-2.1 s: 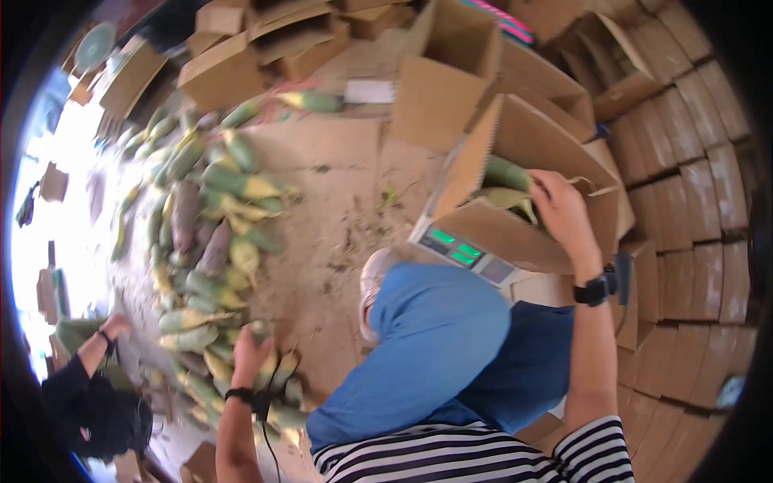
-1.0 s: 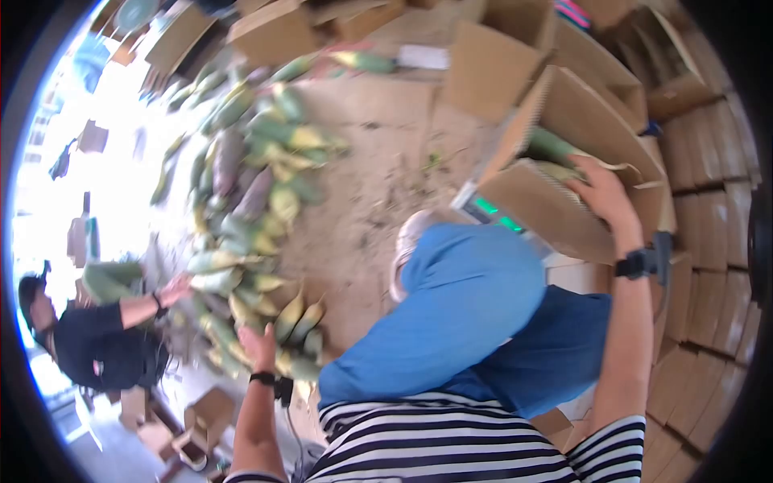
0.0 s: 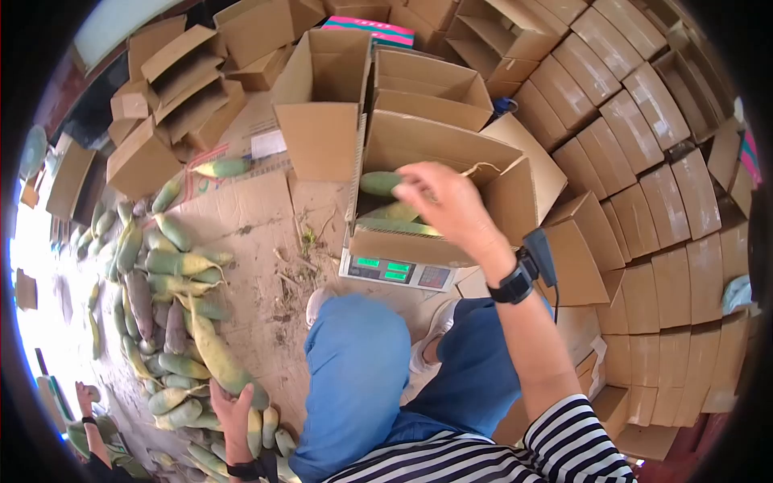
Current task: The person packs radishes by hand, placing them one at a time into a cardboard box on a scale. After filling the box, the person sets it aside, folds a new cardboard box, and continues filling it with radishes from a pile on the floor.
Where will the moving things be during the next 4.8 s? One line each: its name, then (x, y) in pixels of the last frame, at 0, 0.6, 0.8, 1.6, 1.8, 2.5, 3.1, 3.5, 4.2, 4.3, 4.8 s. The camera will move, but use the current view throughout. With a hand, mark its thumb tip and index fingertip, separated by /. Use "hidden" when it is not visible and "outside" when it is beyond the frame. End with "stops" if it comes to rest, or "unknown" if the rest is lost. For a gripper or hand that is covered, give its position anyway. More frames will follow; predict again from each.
green radish: (399, 227) (399, 227) (399, 227) (399, 227) (399, 227) (399, 227) (399, 227) (399, 227) (420, 234) (426, 233) (561, 312)
large green and yellow radish with long root: (226, 362) (418, 154) (434, 196) (445, 216) (445, 216) (445, 216) (445, 216) (445, 216) (447, 219) (452, 223) (563, 319)
open cardboard box: (441, 193) (441, 193) (441, 193) (441, 193) (441, 193) (441, 193) (441, 193) (441, 193) (435, 199) (440, 206) (564, 307)
left hand: (246, 384)/(228, 370) (346, 318)/(326, 269) (291, 344)/(278, 320) (283, 430)/(270, 428) (286, 426)/(273, 424) (261, 185)/(265, 159) (361, 178)/(334, 183) (365, 178)/(351, 168) (369, 175)/(358, 181) (371, 175)/(361, 180) (543, 271)/(529, 270)
right hand: (402, 194)/(404, 176) (432, 190)/(450, 128) (451, 219)/(442, 180) (499, 150)/(499, 137) (492, 157)/(493, 144) (631, 273)/(629, 261) (566, 264)/(564, 253) (548, 219)/(549, 211) (526, 208)/(529, 217) (532, 218)/(535, 225) (614, 341)/(613, 351)

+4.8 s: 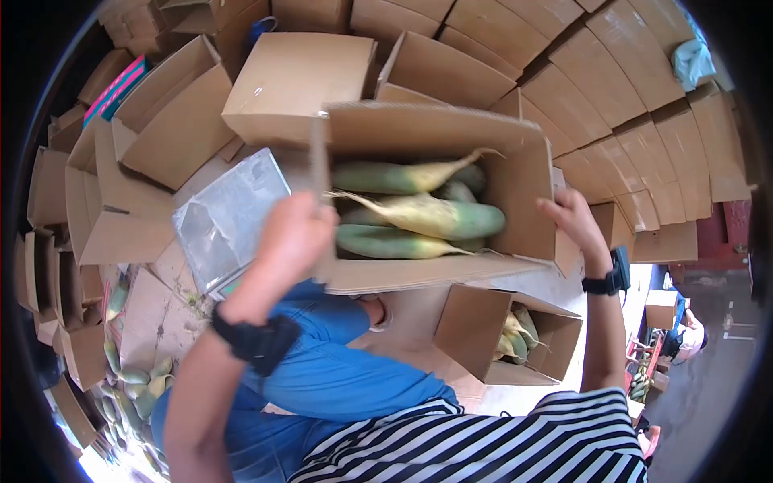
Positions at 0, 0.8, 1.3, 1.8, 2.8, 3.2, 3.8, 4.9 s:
green radish: (393, 244) (559, 255) hidden hidden hidden hidden hidden hidden
large green and yellow radish with long root: (441, 217) (518, 287) (518, 287) (518, 287) hidden hidden hidden hidden
open cardboard box: (435, 199) (506, 275) stops
open cardboard box: (441, 75) (441, 75) (447, 104) (452, 157) (210, 209) stops
left hand: (327, 211)/(315, 218) (426, 256)/(425, 215) (168, 418)/(154, 405) (165, 432)/(155, 426) (168, 445)/(156, 438) unknown
right hand: (539, 203)/(547, 214) (584, 279)/(591, 276) (466, 131)/(477, 102) (493, 186)/(491, 169) (203, 367)/(155, 319) unknown

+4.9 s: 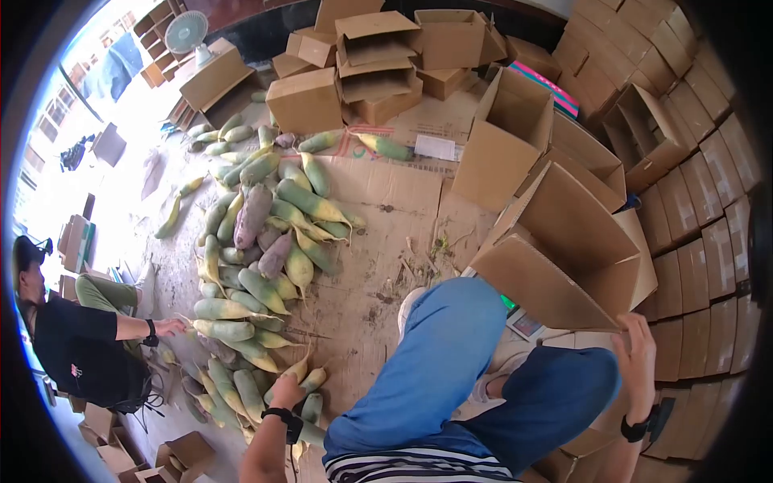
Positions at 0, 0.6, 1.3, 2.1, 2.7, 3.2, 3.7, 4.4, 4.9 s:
yellow and green radish with thin root: (294, 376) (295, 382) (451, 266) (571, 260) (564, 280) stops
small green and yellow radish: (312, 382) (312, 382) (312, 382) (312, 382) (312, 382) (312, 382) (312, 382) (319, 347) (543, 282)
left hand: (303, 390)/(295, 379) (316, 368)/(312, 369) (342, 295)/(353, 266) (478, 336)/(486, 295) (476, 324)/(483, 285) (486, 332)/(494, 294) (298, 375)/(290, 367) (325, 356)/(312, 349) (539, 333)/(518, 238)
right hand: (619, 337)/(623, 318) (600, 338)/(602, 329) (594, 352)/(613, 323) (565, 281)/(568, 252) (548, 279)/(544, 268) (564, 288)/(560, 261) (461, 338)/(459, 312) (457, 336)/(457, 310) (539, 294)/(570, 234)

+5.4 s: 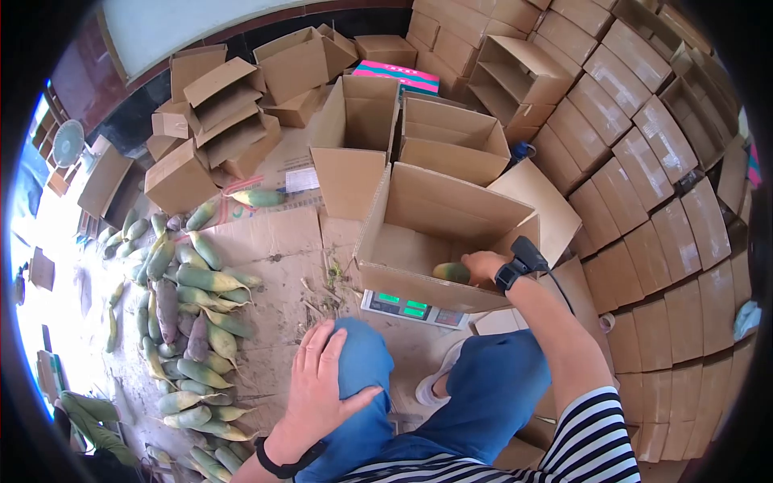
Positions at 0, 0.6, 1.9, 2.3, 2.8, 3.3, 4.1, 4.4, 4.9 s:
green radish with yellow tip and long root: hidden hidden (250, 420) (174, 374) (395, 271) (421, 247) (423, 261) stops
left hand: (375, 389)/(340, 332) (331, 392)/(301, 332) (263, 442)/(244, 429) (206, 392)/(179, 341) (367, 372)/(345, 329) (352, 351)/(330, 321) (352, 353)/(332, 324) (350, 343)/(325, 312) (289, 449)/(278, 446)
right hand: (474, 287)/(470, 267) (411, 280)/(407, 259) (298, 388)/(287, 369) (284, 393)/(258, 340) (470, 270)/(453, 239) (452, 253)/(449, 242) (451, 323)/(442, 291) (401, 370)/(382, 321) (326, 377)/(318, 355)

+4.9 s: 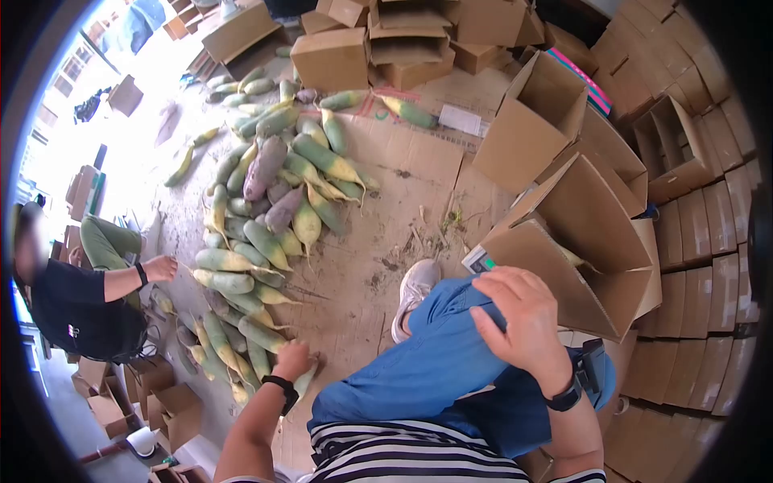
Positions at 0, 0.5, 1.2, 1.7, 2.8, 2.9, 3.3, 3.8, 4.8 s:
thick green radish: (304, 378) (308, 366) (355, 261) (603, 229) (551, 228) stops
green radish with yellow tip: (261, 334) (261, 334) hidden hidden hidden hidden hidden (263, 336) (308, 299)
left hand: (313, 360)/(303, 352) (319, 373)/(305, 360) (373, 292)/(315, 235) (495, 337)/(511, 281) (484, 317)/(500, 269) (484, 321)/(502, 273) (352, 294)/(349, 284) (265, 334)/(258, 334) (321, 317)/(307, 294)
right hand: (478, 311)/(486, 284) (461, 299)/(461, 276) (462, 296)/(483, 242) (606, 264)/(628, 225) (603, 285)/(608, 269) (600, 284)/(604, 268) (587, 289)/(585, 285) (580, 277)/(586, 257) (576, 275)/(588, 249)

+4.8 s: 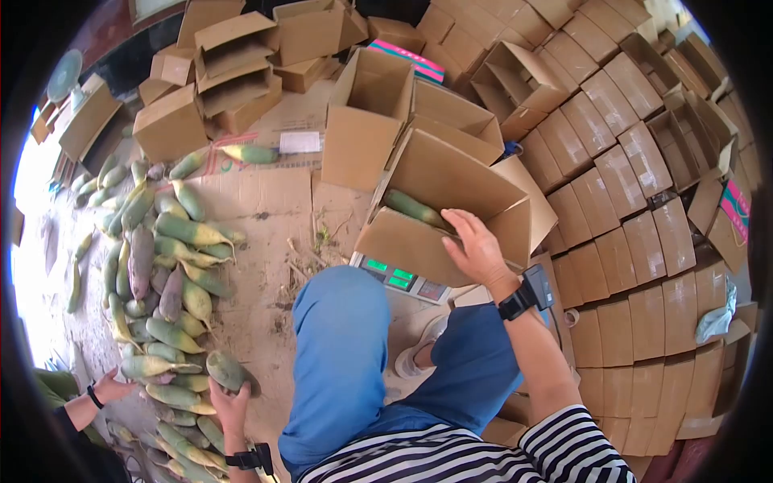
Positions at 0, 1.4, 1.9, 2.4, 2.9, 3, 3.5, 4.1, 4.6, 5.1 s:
green radish with yellow tip: (227, 371) (422, 217) (424, 217) (424, 217) (424, 217) (424, 217) (424, 217) (424, 217) (424, 217) hidden
long green and yellow radish: (178, 397) (178, 397) (178, 397) (178, 397) (173, 394) (174, 396) (202, 324) (463, 182) (424, 227) hidden
left hand: (246, 382)/(224, 366) (387, 313)/(373, 268) (376, 317)/(352, 261) (193, 384)/(185, 394) (186, 387)/(191, 392) (180, 393)/(188, 393) (226, 394)/(226, 369) (399, 327)/(386, 273) (397, 318)/(390, 269) (399, 322)/(383, 273)
right hand: (447, 240)/(448, 213) (435, 226)/(434, 202) (435, 203)/(429, 187) (299, 345)/(277, 313) (284, 343)/(268, 315) (281, 342)/(267, 314) (277, 349)/(260, 304) (455, 202)/(467, 170) (448, 236)/(445, 216) (428, 207)/(422, 180)

